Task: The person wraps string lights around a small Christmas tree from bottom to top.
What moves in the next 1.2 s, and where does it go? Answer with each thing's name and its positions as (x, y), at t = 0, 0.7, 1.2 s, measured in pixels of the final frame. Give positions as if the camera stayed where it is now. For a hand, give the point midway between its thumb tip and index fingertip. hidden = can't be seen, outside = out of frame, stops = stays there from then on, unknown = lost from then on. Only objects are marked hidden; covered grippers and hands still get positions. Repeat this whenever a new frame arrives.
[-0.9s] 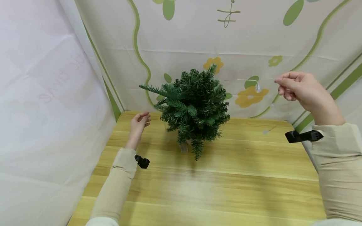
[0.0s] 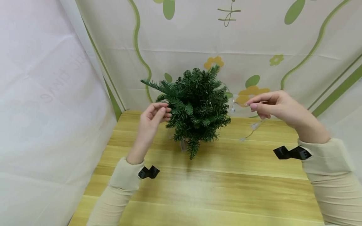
string lights with clear bulbs: (244, 106) (234, 107) (231, 112)
left hand: (166, 107) (215, 113) (224, 109)
right hand: (251, 106) (240, 107) (238, 112)

